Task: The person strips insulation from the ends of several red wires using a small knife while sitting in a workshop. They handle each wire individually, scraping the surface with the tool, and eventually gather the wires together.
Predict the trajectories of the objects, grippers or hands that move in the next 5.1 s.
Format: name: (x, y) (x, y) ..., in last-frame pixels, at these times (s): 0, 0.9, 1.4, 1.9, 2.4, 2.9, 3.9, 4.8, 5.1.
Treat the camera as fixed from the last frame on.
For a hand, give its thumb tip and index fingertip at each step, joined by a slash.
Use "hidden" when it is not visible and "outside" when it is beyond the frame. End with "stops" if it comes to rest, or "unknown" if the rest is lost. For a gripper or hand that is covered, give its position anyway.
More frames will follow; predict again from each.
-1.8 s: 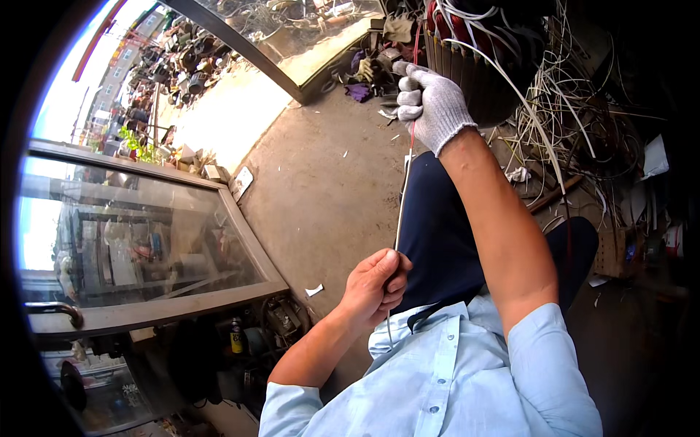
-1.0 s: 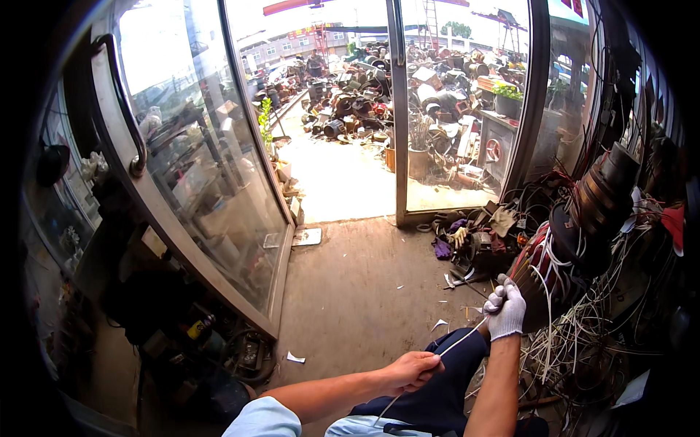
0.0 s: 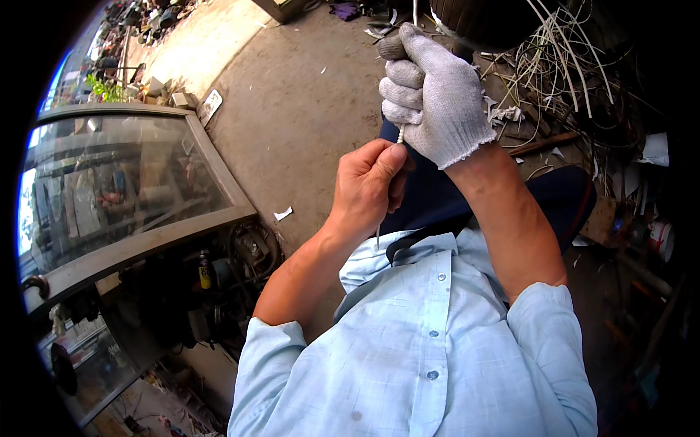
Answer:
red wire with white sleeve: (401, 135) (408, 161) (410, 162) (399, 141) (411, 140) (419, 158) (447, 106) (381, 75) (305, 23)
left hand: (401, 144)/(409, 166) (407, 194)/(408, 213) (414, 172)/(409, 194) (397, 164)/(400, 189) (415, 142)/(417, 169) (406, 200)/(414, 217) (433, 271)/(409, 279) outside outside
right hand: (408, 31)/(383, 52) (414, 36)/(395, 54) (396, 54)/(379, 72) (390, 16)/(382, 42) (390, 34)/(389, 54) (426, 34)/(412, 39) outside (367, 217)/(346, 208) (331, 177)/(340, 171)

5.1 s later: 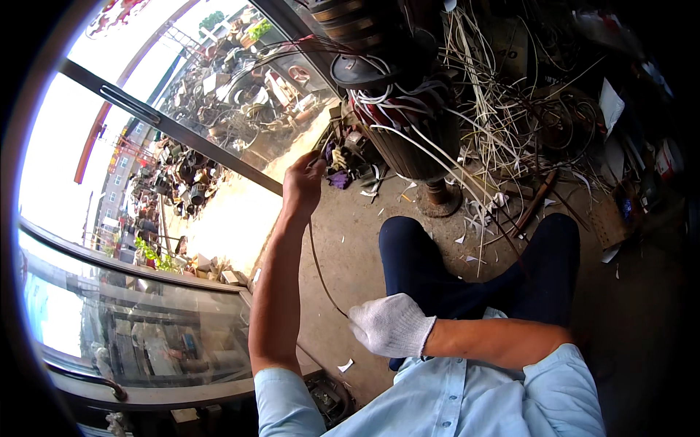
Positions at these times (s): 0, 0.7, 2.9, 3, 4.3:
red wire with white sleeve: (311, 232) (330, 219) (323, 209) (323, 207) (315, 225)
left hand: (321, 160)/(316, 152) (341, 146)/(343, 147) (343, 138)/(352, 147) (344, 139)/(351, 149) (310, 233)/(318, 249)
right hand: (359, 327)/(364, 322) (353, 330)/(354, 325) (322, 332)/(321, 328) stops

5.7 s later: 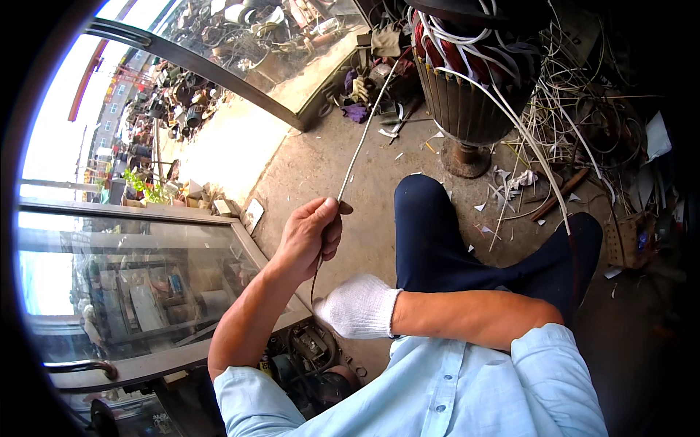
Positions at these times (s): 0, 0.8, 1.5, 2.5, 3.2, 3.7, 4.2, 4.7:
red wire with white sleeve: (346, 181) (351, 165) (354, 126) (374, 135) (368, 181) (415, 192) (424, 179) (481, 44)
left hand: (332, 198)/(347, 211) (370, 96)/(377, 115) (383, 42)/(382, 52) (412, 48)/(406, 59) (395, 98)/(393, 106) (412, 325)/(415, 312) (435, 159)/(417, 123) (395, 29)/(384, 35)
right hand: (335, 316)/(336, 312) (345, 307)/(345, 302) (353, 266)/(356, 263) (350, 300)/(351, 298) (363, 290)/(367, 275) (386, 96)/(384, 98) (437, 301)/(442, 258) (659, 186)/(611, 127)

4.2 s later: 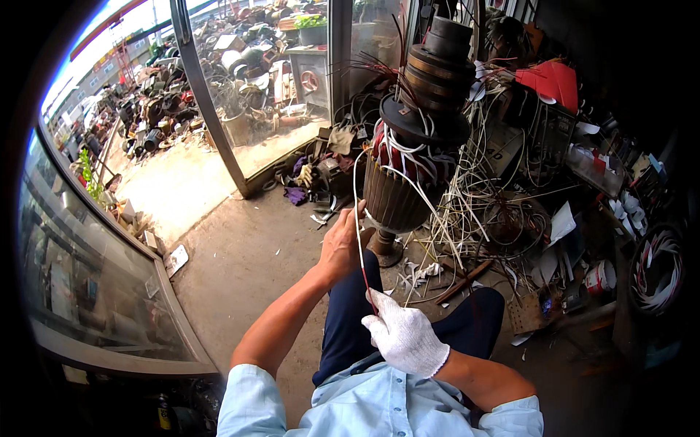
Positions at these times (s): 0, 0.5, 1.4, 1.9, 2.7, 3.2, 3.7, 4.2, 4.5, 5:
red wire with white sleeve: (360, 240) (419, 154) (462, 206) (459, 205) (418, 218) (418, 218) (418, 218) (418, 218) (418, 218) (422, 194)
red wire with white sleeve: (445, 229) (445, 229) (445, 229) (445, 229) (445, 229) (445, 229) (445, 229) (445, 229) (445, 229) (421, 199)
left hand: (368, 230)/(363, 200) (366, 133)/(357, 136) (417, 180)/(424, 161) (402, 170)/(408, 150) (369, 232)/(364, 231) (365, 229)/(361, 229) (362, 226)/(360, 223) (403, 228)/(402, 217) (383, 176)/(377, 172) (381, 161)/(376, 161)
right hand: (368, 321)/(371, 290) (497, 196)/(476, 184) (540, 264)/(525, 253) (546, 281)/(534, 275) (498, 312)/(496, 310) (503, 311)/(500, 310) (505, 311)/(502, 309) (496, 327)/(497, 317) (455, 320)/(471, 285) (470, 275)/(468, 259)

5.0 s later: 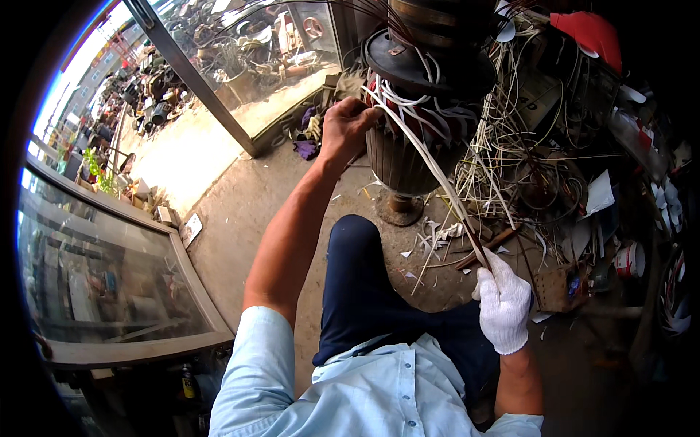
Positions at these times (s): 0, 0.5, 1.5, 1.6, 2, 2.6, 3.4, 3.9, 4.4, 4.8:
red wire with white sleeve: (430, 158) (461, 149) (460, 162) (459, 166) (464, 163) (480, 149) (442, 189) (358, 194) (393, 240) (422, 255)
red wire with white sleeve: (429, 164) (459, 151) (448, 167) (444, 171) (447, 170) (469, 154) (421, 190) (361, 189) (388, 228) (412, 239)
left hand: (380, 113)/(374, 113) (380, 110)/(381, 81) (365, 99)/(367, 74) (366, 99)/(367, 74) (412, 171)/(417, 146) (415, 127)/(411, 121) (399, 205)/(418, 183) (380, 221)/(382, 197) (419, 317)/(419, 315) (427, 309)/(430, 310)
right hand: (484, 272)/(484, 250) (512, 237)/(503, 227) (518, 267)/(501, 244) (499, 277)/(485, 261) (505, 255)/(492, 254) (537, 245)/(526, 243) (469, 280)/(460, 276) (499, 252)/(523, 236) (525, 275)/(531, 268) (520, 389)/(521, 389)

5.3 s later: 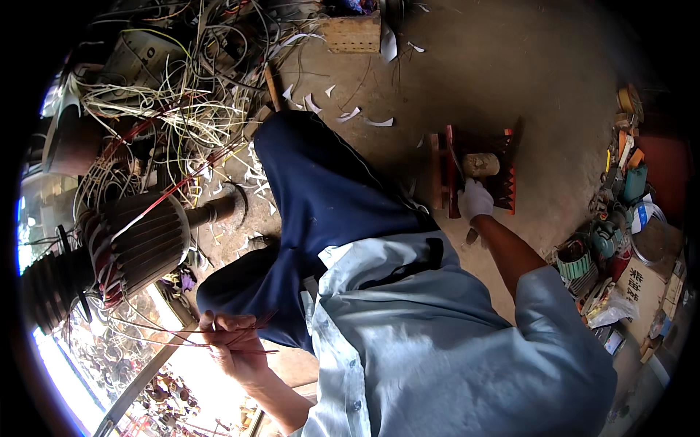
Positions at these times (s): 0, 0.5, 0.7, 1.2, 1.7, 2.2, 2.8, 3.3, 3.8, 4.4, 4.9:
red wire with white sleeve: (170, 343) (166, 333) (169, 334) (172, 315) (169, 313) (170, 322) (167, 308) (164, 320) (183, 324) (153, 330) (153, 330)
red wire with white sleeve: (170, 330) (166, 325) (166, 323) (171, 306) (169, 303) (173, 313) (167, 302) (165, 312) (181, 313) (163, 322) (163, 322)
small knife: (456, 169) (467, 160) (499, 141) (468, 115) hidden hidden hidden hidden hidden hidden hidden
small red wooden stool: (475, 175) (475, 175) (475, 175) (475, 175) (475, 175) (475, 175) (475, 177) (455, 134) (420, 73) (430, 69) (430, 69)
wooden mallet: (480, 168) (480, 168) (480, 168) (480, 168) (480, 168) (480, 168) (480, 168) (460, 129) (416, 58) (425, 57) (425, 57)
left hand: (213, 351)/(207, 313) (242, 333)/(240, 312) (246, 323)/(238, 303) (240, 292)/(240, 279) (232, 279)/(233, 270) (222, 288)/(226, 275) (230, 259)/(235, 251) (246, 265)/(250, 259) (268, 282)/(267, 274) (288, 268)/(278, 252) (359, 273)/(365, 275)
right hand: (462, 190)/(468, 185) (468, 181)/(472, 173) (493, 164)/(497, 158) (465, 141)/(466, 134) outside (493, 84)/(502, 68) (511, 201)/(519, 204) (492, 151)/(488, 155) (425, 117)/(431, 102) (421, 169)/(422, 169) (426, 166)/(424, 172)

